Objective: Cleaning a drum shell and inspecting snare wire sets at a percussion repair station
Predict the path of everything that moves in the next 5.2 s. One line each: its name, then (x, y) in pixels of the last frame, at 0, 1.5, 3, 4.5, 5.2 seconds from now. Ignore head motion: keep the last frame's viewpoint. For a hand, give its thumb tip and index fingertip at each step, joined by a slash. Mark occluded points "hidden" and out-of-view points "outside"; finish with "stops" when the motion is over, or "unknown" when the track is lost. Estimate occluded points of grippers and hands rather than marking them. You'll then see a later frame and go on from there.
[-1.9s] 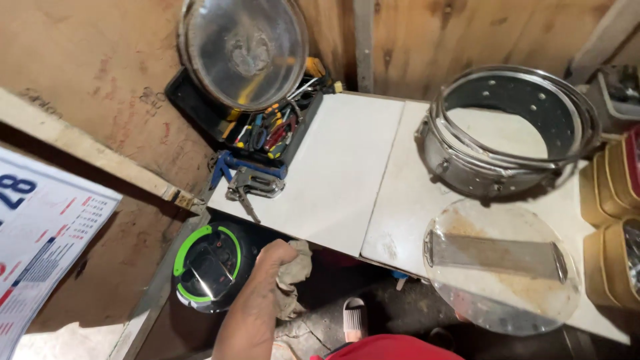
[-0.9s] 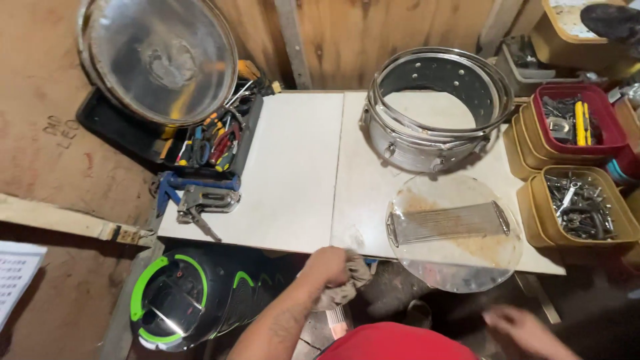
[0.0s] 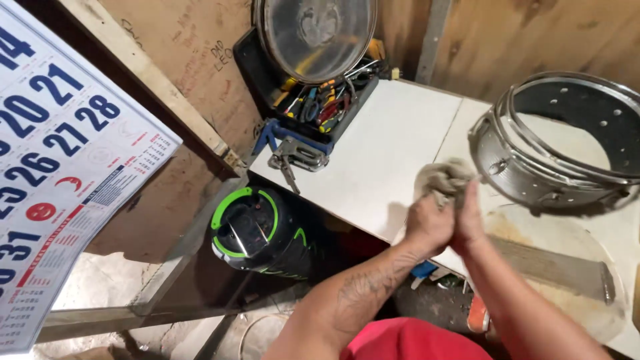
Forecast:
beige cloth rag: (445, 185) (508, 216) outside stops
left hand: (450, 203)/(446, 206) (553, 246)/(555, 216) (390, 288)/(385, 277) (391, 295)/(387, 293) (395, 294)/(391, 294)
right hand: (344, 225)/(325, 206) (534, 214)/(514, 215) outside outside/(526, 359) outside

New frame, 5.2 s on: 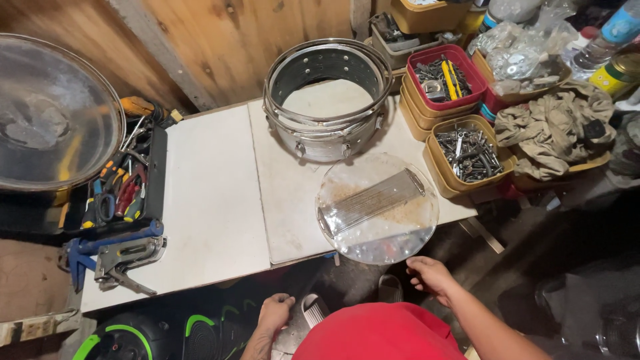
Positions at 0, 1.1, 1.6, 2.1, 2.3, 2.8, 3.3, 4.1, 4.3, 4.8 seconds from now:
clear stained round drumhead film: (378, 208) (378, 208) (374, 210) (374, 211) (374, 214) (375, 213) (375, 214) (356, 225) (344, 224) (258, 272)
metal snare wire set: (372, 201) (372, 201) (370, 201) (370, 205) (370, 205) (279, 203) (262, 214) (268, 209) stops
left hand: (294, 299)/(294, 299) (334, 238)/(329, 206) (332, 241)/(322, 211) (320, 222)/(322, 204) (327, 216)/(329, 205) (254, 229)/(245, 221) (247, 245)/(234, 244) (312, 255)/(313, 253) (299, 264)/(301, 254) (235, 337)/(232, 335)
right hand: (408, 262)/(406, 263) (401, 260)/(399, 263) (396, 260)/(396, 265) (395, 263)/(394, 266) (393, 264)/(392, 266) (397, 264)/(393, 267) (396, 262)/(395, 263) (389, 274)/(391, 279) (386, 274)/(384, 279) (376, 263)/(380, 267)

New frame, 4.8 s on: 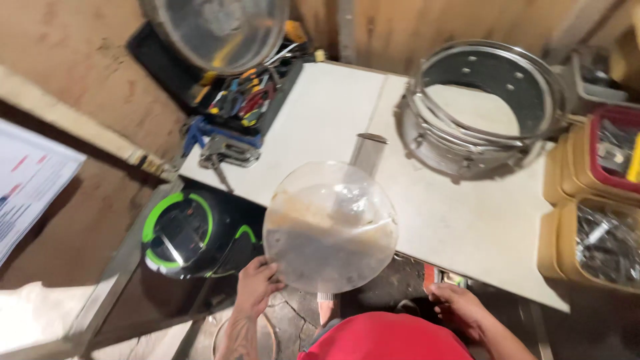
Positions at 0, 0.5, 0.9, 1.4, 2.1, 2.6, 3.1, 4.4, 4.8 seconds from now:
clear stained round drumhead film: (330, 227) (269, 284) (254, 338) (240, 345) stops
left hand: (280, 265)/(278, 261) (244, 345)/(242, 339) outside outside outside outside outside outside outside
right hand: (430, 287)/(430, 292) (418, 256)/(421, 246) (428, 269)/(439, 251) (442, 274)/(449, 260) (439, 296)/(449, 256) (443, 295)/(452, 256) (447, 292)/(455, 264) (451, 298)/(456, 258) (454, 303)/(458, 259)

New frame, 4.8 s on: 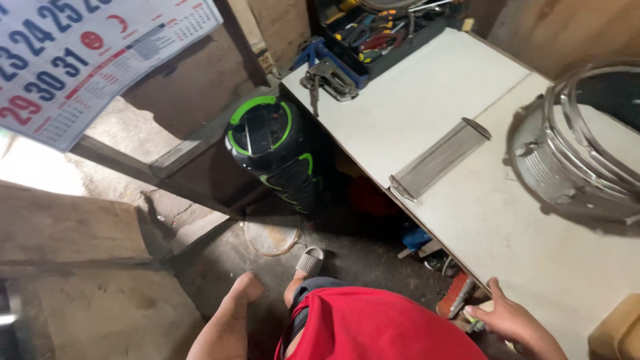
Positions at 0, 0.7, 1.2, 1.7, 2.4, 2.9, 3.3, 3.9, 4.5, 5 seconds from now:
metal snare wire set: (440, 160) (440, 160) (434, 158) (426, 145) (433, 149) (426, 159) (424, 159) (429, 138) (436, 124) (451, 139)
left hand: (261, 285)/(261, 289) (332, 234)/(324, 220) (416, 205)/(401, 165) (383, 156)/(403, 133) (387, 161)/(396, 154) (379, 161)/(387, 131) (375, 166)/(389, 135) (394, 117)/(406, 114) (388, 72)/(400, 67) (396, 77)/(406, 73)
right hand: (467, 308)/(494, 276) (478, 336)/(478, 327) unknown

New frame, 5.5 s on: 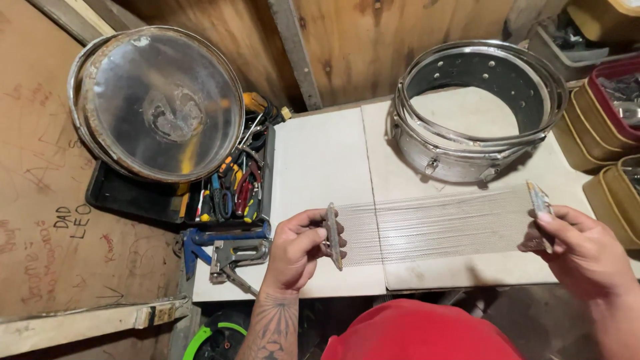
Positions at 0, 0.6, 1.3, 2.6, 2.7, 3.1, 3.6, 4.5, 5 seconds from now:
metal snare wire set: (436, 228) (453, 240) (453, 253) (419, 255) (417, 255) (415, 255) (420, 246) (426, 259) (433, 264)
left hand: (326, 234)/(334, 216) (331, 244)/(338, 231) (329, 251)/(335, 240) (317, 241)/(320, 234) (316, 241)/(319, 233) (315, 240)/(318, 230) (324, 247)/(323, 236) (327, 248)/(327, 244) (329, 250)/(330, 249)
right hand: (542, 219)/(536, 224) (573, 234)/(559, 236) (578, 252)/(565, 247) (545, 264)/(531, 254) (544, 264)/(530, 255) (543, 266)/(528, 257) (545, 261)/(541, 243) (544, 274)/(548, 250) (556, 282)/(560, 252)

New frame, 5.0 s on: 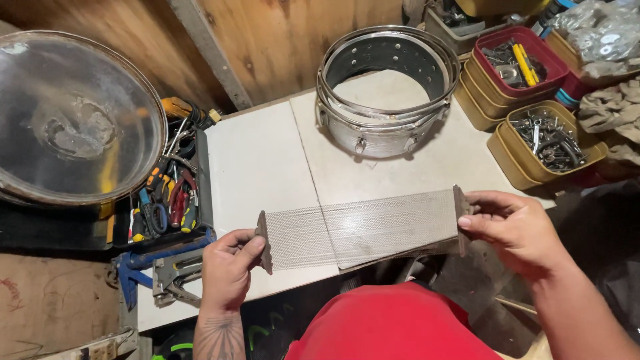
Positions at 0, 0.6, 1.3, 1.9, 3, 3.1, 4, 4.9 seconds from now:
metal snare wire set: (362, 231) (361, 230) (384, 214) (439, 245) (402, 235) (402, 227) (445, 232) (413, 193)
left hand: (262, 239)/(264, 238) (260, 239)/(261, 235) (277, 233)/(271, 226) (280, 330)/(276, 319) outside/(318, 358) (315, 342)/(309, 338) (283, 275)/(279, 274) (316, 311)/(326, 320)
right hand: (463, 223)/(463, 197) (460, 222)/(460, 198) (443, 225)/(447, 213) (490, 274)/(496, 267) (452, 275)/(461, 264) (452, 271)/(463, 256) (508, 269)/(496, 254) (466, 214)/(465, 200)

